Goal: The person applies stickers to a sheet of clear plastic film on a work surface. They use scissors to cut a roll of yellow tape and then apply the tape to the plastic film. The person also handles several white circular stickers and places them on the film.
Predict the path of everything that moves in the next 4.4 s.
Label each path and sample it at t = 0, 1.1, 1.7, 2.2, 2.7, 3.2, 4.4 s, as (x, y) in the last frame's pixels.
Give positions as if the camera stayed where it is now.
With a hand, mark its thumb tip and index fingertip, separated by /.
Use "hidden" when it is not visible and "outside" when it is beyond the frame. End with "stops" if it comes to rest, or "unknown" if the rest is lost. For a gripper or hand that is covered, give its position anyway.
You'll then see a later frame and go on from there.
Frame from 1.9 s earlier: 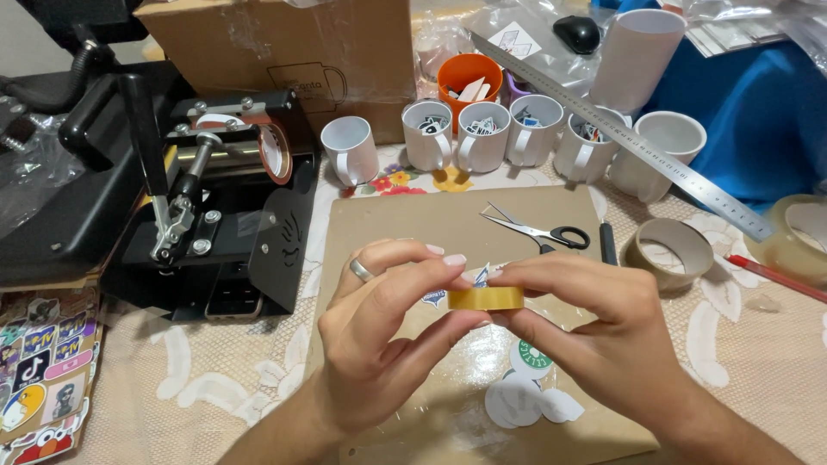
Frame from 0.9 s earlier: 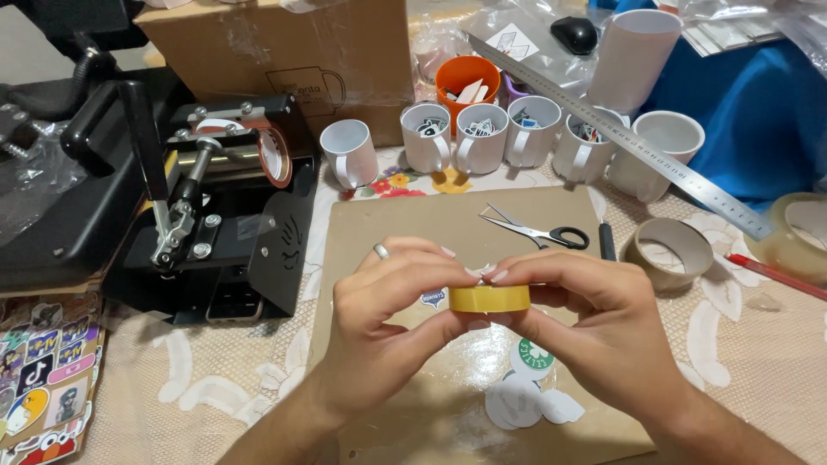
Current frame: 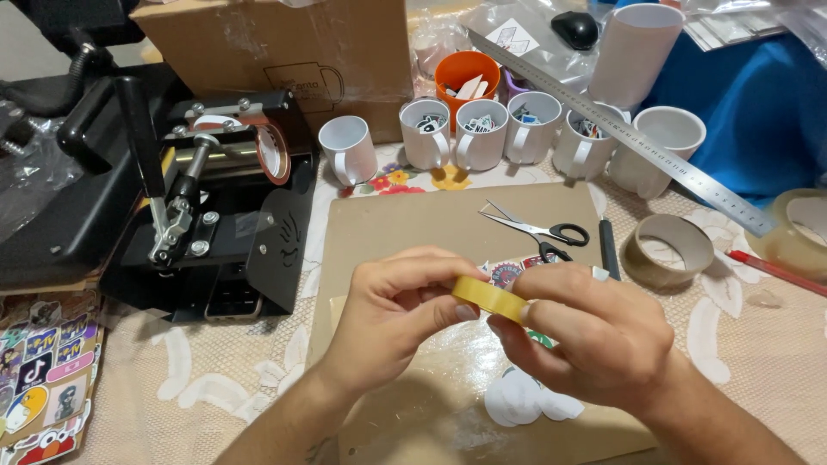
small yellow tape roll: (490, 298) (483, 275) (478, 272) (475, 271) (475, 266) (475, 273) (480, 272)
left hand: (477, 307)/(483, 280) (452, 266)/(479, 255) (455, 261)/(480, 250) (470, 272)/(492, 252) (443, 249)/(477, 246) (459, 264)/(486, 256) (459, 256)/(484, 256)
right hand: (501, 322)/(532, 315) (491, 305)/(513, 297) (484, 294)/(497, 286) (488, 288)/(484, 275) (485, 293)/(501, 285) (487, 299)/(495, 283) (479, 299)/(483, 285)

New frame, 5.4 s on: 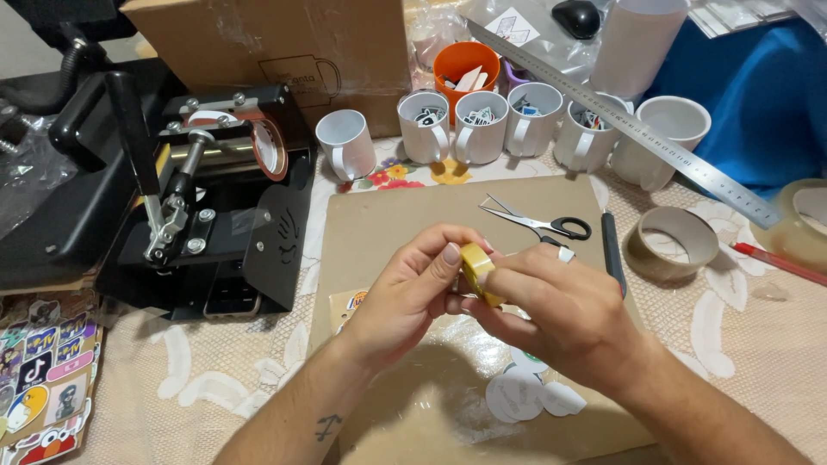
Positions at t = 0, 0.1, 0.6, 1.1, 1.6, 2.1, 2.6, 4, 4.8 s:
small yellow tape roll: (479, 273) (479, 271) (479, 273) (477, 270) (499, 259) (506, 269) (505, 268) (478, 282) (474, 277)
left hand: (457, 247)/(483, 251) (458, 248)/(485, 249) (457, 245)/(483, 251) (453, 245)/(478, 246) (472, 279)/(476, 248) (478, 288)/(474, 290) (475, 287)/(473, 285) (474, 298)/(468, 269) (471, 290)/(465, 263)
right hand: (473, 300)/(478, 279) (474, 303)/(487, 292) (466, 304)/(481, 277) (465, 306)/(486, 289) (476, 295)/(520, 276) (486, 305)/(522, 299) (483, 305)/(524, 294) (512, 288)/(515, 274) (508, 287)/(511, 269)

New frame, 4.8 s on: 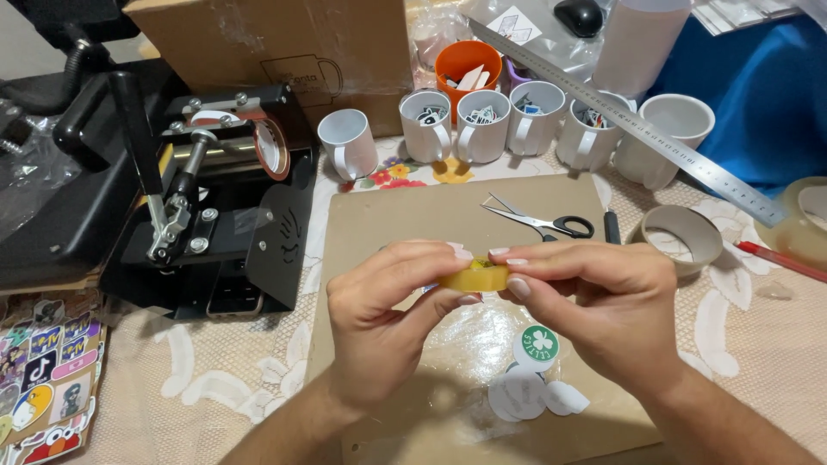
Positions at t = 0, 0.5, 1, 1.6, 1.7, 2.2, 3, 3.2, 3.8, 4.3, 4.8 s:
small yellow tape roll: (474, 276) (482, 294) (483, 297) (485, 304) (482, 307) (479, 306) (476, 308) (475, 306) (481, 292) (497, 270) (497, 272)
left hand: (472, 289)/(465, 261) (476, 305)/(479, 272) (479, 309)/(481, 275) (478, 293)/(491, 273) (478, 292)/(491, 274) (478, 292)/(492, 275) (475, 294)/(492, 276) (477, 290)/(490, 274) (460, 294)/(474, 266) (467, 286)/(473, 259) (468, 288)/(474, 259)
right hand: (509, 286)/(512, 268) (532, 317)/(524, 307) (519, 326)/(513, 303) (534, 328)/(517, 323) (518, 324)/(508, 320) (507, 325)/(515, 317) (533, 343)/(507, 329) (528, 340)/(506, 328) (497, 335)/(493, 297) (483, 311)/(502, 283) (481, 315)/(498, 285)

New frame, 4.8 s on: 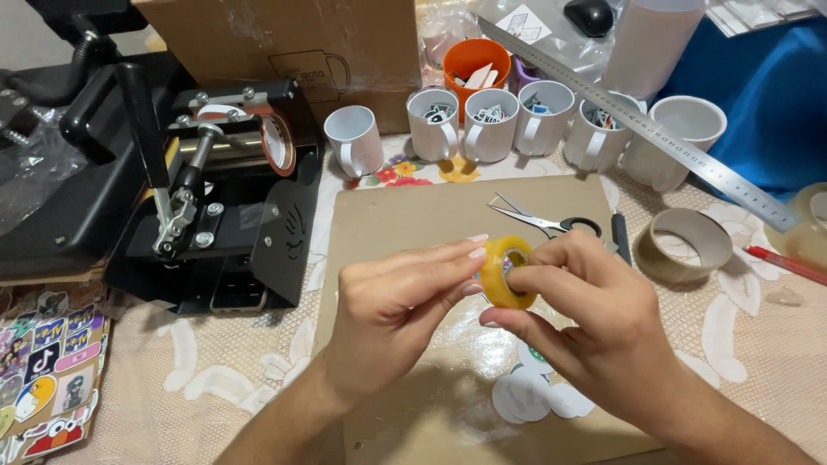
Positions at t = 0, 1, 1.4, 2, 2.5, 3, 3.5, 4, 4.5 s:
small yellow tape roll: (508, 273) (502, 273) (504, 272) (505, 268) (493, 290) (487, 292) (488, 290) (483, 297) (490, 303)
left hand: (478, 289)/(486, 259) (472, 272)/(483, 263) (475, 269)/(485, 259) (479, 277)/(483, 259) (485, 301)/(497, 266) (484, 303)/(489, 274) (483, 301)/(485, 271) (486, 307)/(485, 279) (491, 313)/(490, 289)
right hand: (490, 316)/(508, 285) (481, 310)/(503, 287) (482, 308)/(504, 283) (484, 305)/(503, 280) (508, 316)/(493, 304) (503, 319)/(520, 298) (503, 321)/(523, 299) (497, 326)/(509, 306) (502, 340)/(514, 326)

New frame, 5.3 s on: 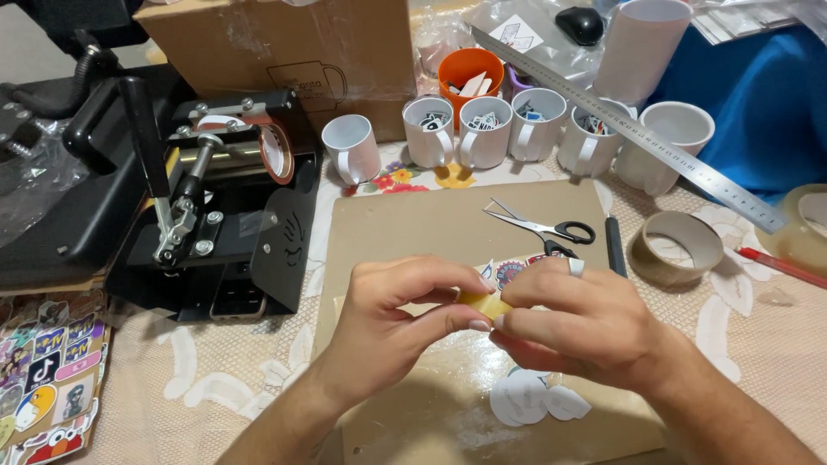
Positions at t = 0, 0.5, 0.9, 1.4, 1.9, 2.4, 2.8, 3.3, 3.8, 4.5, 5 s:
left hand: (486, 317)/(485, 293) (488, 318)/(487, 296) (488, 317)/(487, 295) (490, 316)/(487, 298) (491, 317)/(487, 299) (486, 316)/(482, 297) (490, 331)/(476, 293) (488, 331)/(466, 296) (488, 325)/(467, 295) (483, 320)/(466, 286) (476, 314)/(474, 286)
right hand: (497, 339)/(509, 327) (497, 337)/(514, 322) (496, 336)/(511, 324) (497, 335)/(516, 325) (497, 337)/(511, 326) (499, 340)/(556, 336) (497, 334)/(534, 337) (500, 338)/(547, 343) (502, 328)/(558, 341) (501, 333)/(541, 306) (501, 331)/(517, 313)

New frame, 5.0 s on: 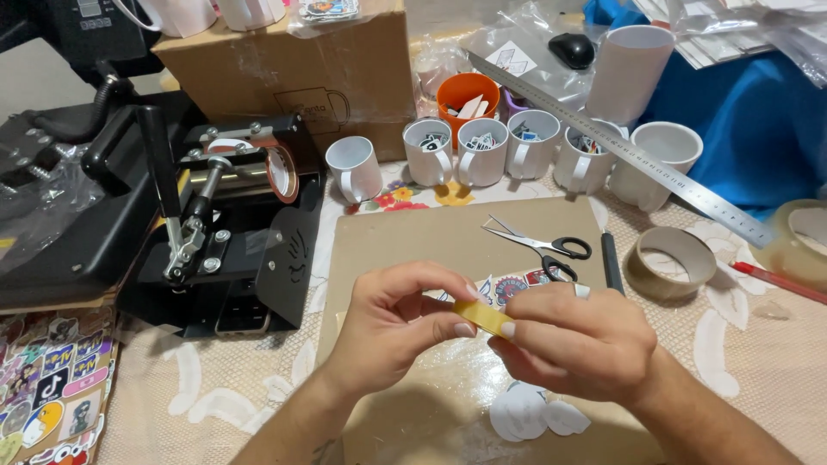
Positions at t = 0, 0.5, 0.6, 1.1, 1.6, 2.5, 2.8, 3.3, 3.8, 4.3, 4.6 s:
small yellow tape roll: (483, 316) (484, 321) (482, 318) (483, 316) (482, 313) (484, 309) (484, 306) (489, 300) (487, 284) stops
left hand: (472, 328)/(470, 301) (482, 340)/(477, 301) (477, 334)/(480, 306) (464, 316)/(475, 304) (471, 314)/(473, 308) (463, 314)/(479, 308) (470, 310)/(475, 311) (475, 309)/(485, 303) (477, 303)/(488, 288) (474, 304)/(479, 297) (472, 304)/(475, 299)
right hand: (496, 344)/(511, 326) (501, 342)/(518, 329) (498, 339)/(511, 325) (499, 330)/(504, 315) (500, 331)/(493, 322) (503, 308)/(506, 301) (502, 308)/(501, 303) (508, 299)/(514, 291) (498, 279)/(515, 273) (502, 294)/(511, 286) (503, 296)/(508, 293)

